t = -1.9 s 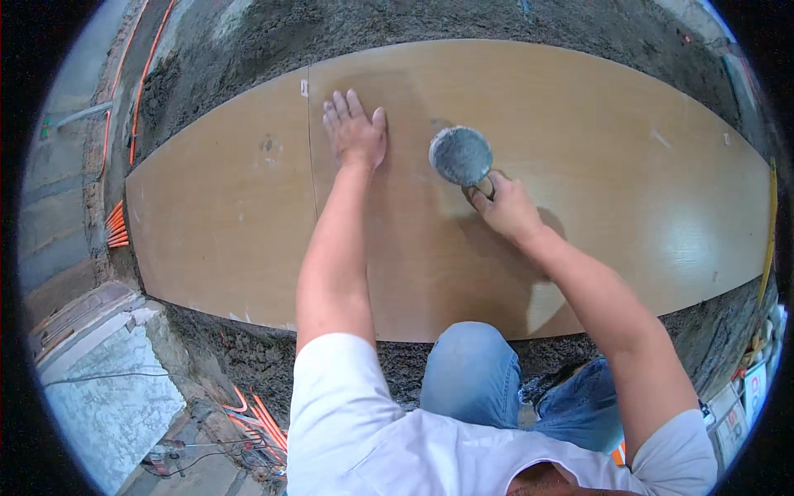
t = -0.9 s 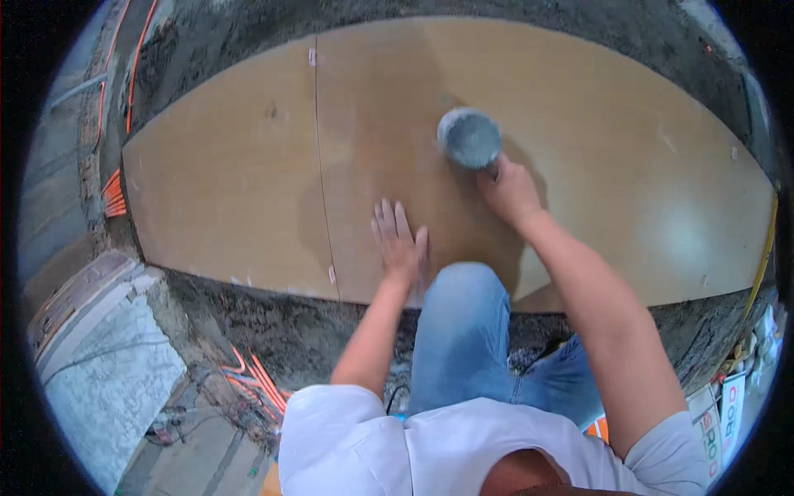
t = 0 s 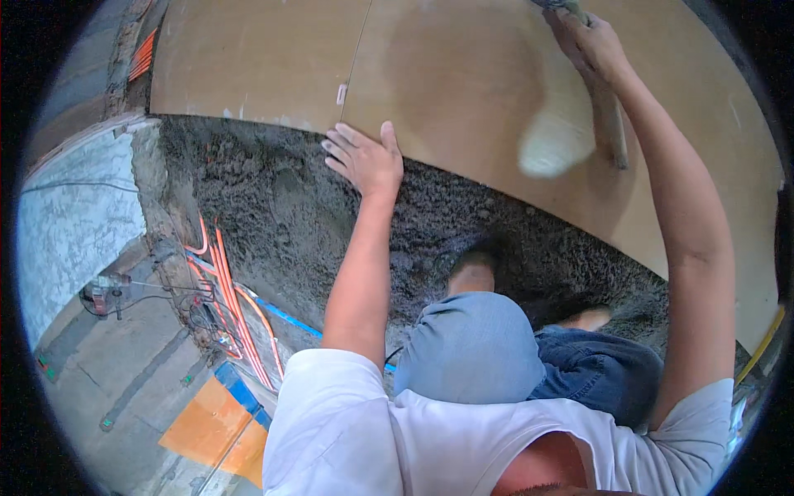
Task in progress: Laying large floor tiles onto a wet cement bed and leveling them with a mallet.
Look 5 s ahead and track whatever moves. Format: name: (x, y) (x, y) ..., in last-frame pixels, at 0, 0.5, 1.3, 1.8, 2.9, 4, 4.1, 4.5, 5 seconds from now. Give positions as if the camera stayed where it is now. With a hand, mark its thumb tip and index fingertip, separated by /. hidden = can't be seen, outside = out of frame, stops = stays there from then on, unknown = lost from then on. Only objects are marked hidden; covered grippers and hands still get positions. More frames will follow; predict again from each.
rubber mallet with wooden handle: (562, 7) (641, 144) (613, 121) (655, 117) (727, 158) (700, 138) (704, 120) (697, 104) (684, 158)
left hand: (388, 126)/(334, 126) (434, 98)/(390, 68) (386, 22)/(341, 25) (452, 17)/(411, 3) (687, 88)/(678, 51) outside outside stops
right hand: (564, 14)/(572, 27) (645, 175)/(628, 194) (619, 164)/(605, 173) (654, 162)/(633, 174) (728, 175)/(713, 182) (718, 168)/(714, 159) (722, 146)/(718, 139) (716, 133)/(707, 122) (711, 184)/(709, 185)

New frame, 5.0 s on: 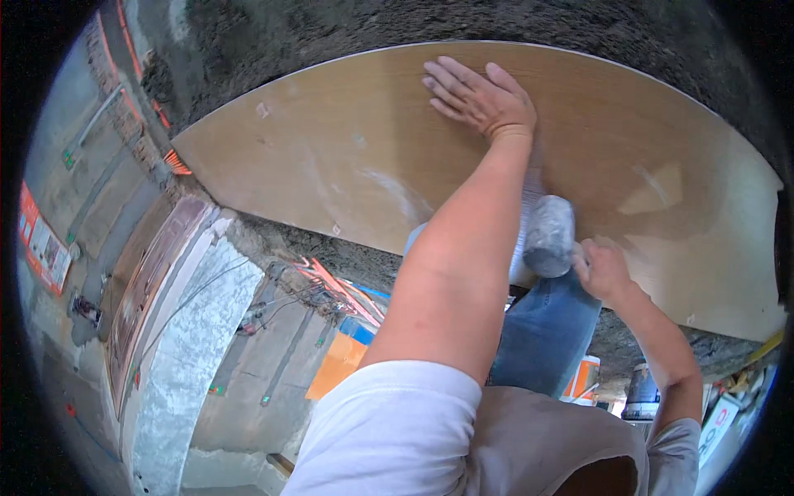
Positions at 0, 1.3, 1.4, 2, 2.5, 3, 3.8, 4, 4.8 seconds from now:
rubber mallet with wooden handle: (550, 237) (544, 230) (538, 227) (539, 212) (545, 233) (612, 150) (604, 208) (594, 227) (553, 211)
left hand: (486, 64)/(434, 58) (475, 56)/(423, 53) (466, 49)/(416, 50) (540, 105)/(520, 68) unknown
right hand: (576, 263)/(587, 255) (564, 256)/(571, 250) (562, 250)/(566, 239) (556, 241)/(560, 227) (554, 255)/(559, 235) (604, 187)/(596, 179) (599, 238)/(601, 225) (585, 253)/(584, 243) (555, 236)/(554, 222)

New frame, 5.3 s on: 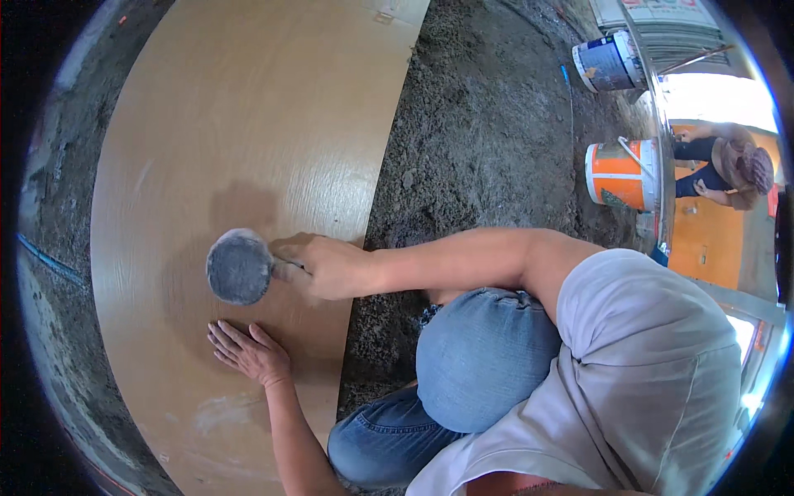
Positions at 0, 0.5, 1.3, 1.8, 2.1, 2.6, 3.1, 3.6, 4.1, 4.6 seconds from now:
rubber mallet with wooden handle: (242, 267) (271, 196) (255, 333) (248, 352) (207, 351) (188, 322) (207, 337) (207, 372) (222, 321) (219, 240)
left hand: (252, 324)/(219, 321) (264, 365)/(241, 385) (250, 458)/(260, 474) (254, 456)/(256, 471) (240, 457)/(242, 470) (184, 436)/(179, 445) (148, 420)/(145, 433) (145, 286)/(122, 268) (139, 273)/(117, 253) (140, 279)/(121, 259)
right hand: (281, 266)/(277, 256) (308, 228)/(310, 213) (278, 348)/(296, 338) (271, 371)/(284, 363) (226, 372)/(243, 366) (198, 340)/(206, 324) (221, 339)/(215, 332) (213, 368)/(211, 352) (234, 320)/(228, 302) (227, 250)/(230, 233)

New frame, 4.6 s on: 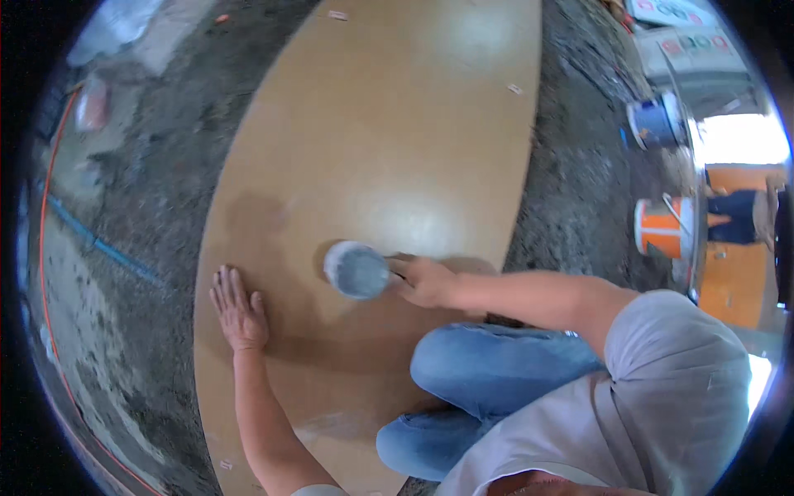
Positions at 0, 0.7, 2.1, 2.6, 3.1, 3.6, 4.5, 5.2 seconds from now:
rubber mallet with wooden handle: (360, 270) (308, 276) (373, 221) (390, 230) (392, 293) (370, 275) (364, 281) (400, 283)
left hand: (257, 295)/(234, 272) (320, 307)/(290, 311) (324, 302)/(295, 296) (324, 286)/(300, 275) (475, 93)/(464, 62) (475, 92)/(466, 63) (516, 144)/(517, 116) (538, 137)/(528, 105)
right hand: (386, 283)/(379, 266) (382, 253)/(376, 239) (466, 259)/(459, 280) (474, 253)/(470, 274) (474, 287)/(465, 297) (456, 266)/(450, 281) (427, 279)/(422, 291) (467, 321)/(459, 324)

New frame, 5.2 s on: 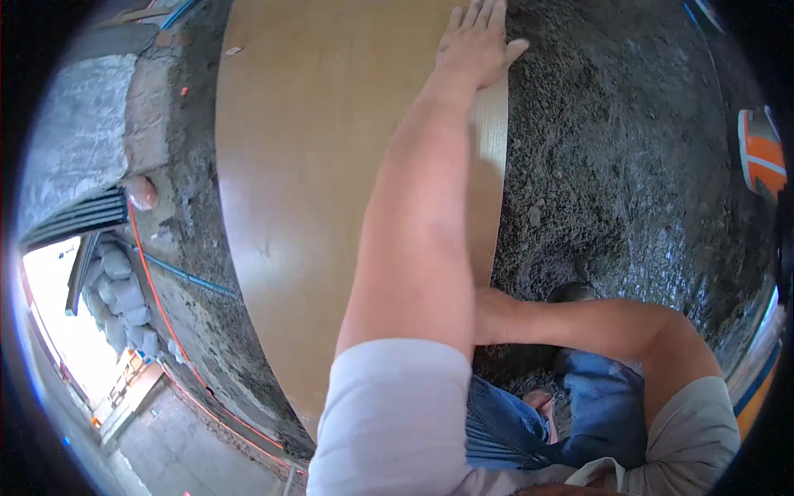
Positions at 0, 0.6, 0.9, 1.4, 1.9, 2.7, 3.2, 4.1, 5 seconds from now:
rubber mallet with wooden handle: (411, 286) (419, 310) (422, 298) (423, 265) (403, 311) (339, 402) (387, 385) (351, 354) (351, 354)
left hand: (527, 42)/(496, 1) (383, 340)/(352, 343) (387, 331)/(356, 336) (434, 425)/(436, 442) (379, 413)/(373, 430) (361, 412)/(361, 424) (368, 403)/(370, 407) (510, 462)/(505, 459) unknown
right hand: (453, 322)/(457, 319) (464, 294)/(465, 280) (463, 280)/(480, 282) (449, 263)/(470, 262) (433, 305)/(457, 301) (361, 385)/(379, 379) (421, 362)/(429, 347) (648, 442)/(659, 420) unknown

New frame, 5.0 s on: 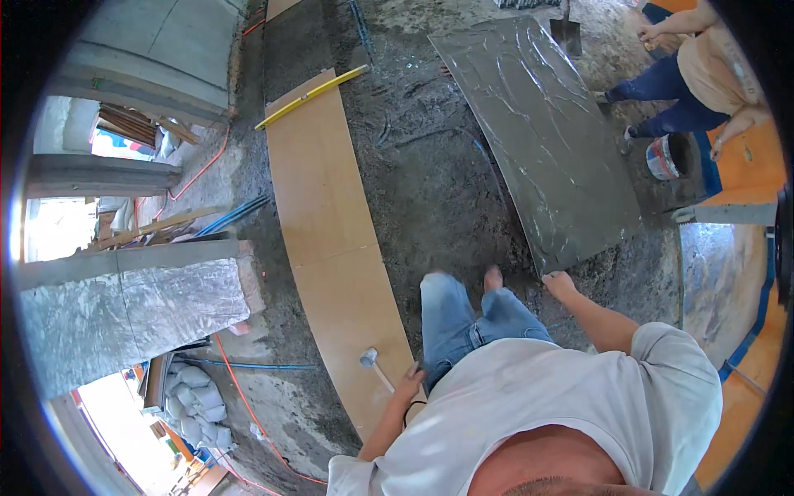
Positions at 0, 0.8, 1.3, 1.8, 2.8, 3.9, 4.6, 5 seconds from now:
rubber mallet with wooden handle: (370, 360) (370, 360) (370, 360) (370, 360) (365, 238) (309, 43) (288, 77) (285, 76)
left hand: (423, 370)/(418, 365) (365, 265)/(364, 266) (411, 236)/(414, 243) (416, 311)/(417, 329) (365, 248)/(366, 253) (362, 84)/(359, 93) (362, 67)/(360, 77) (363, 64)/(363, 75)
right hand: (542, 277)/(544, 286) (508, 170)/(509, 177) (430, 105)/(438, 104) (432, 205)/(438, 203) (418, 207)/(422, 202) (324, 50)/(327, 50) (294, 82)/(295, 82) (291, 83)/(292, 84)

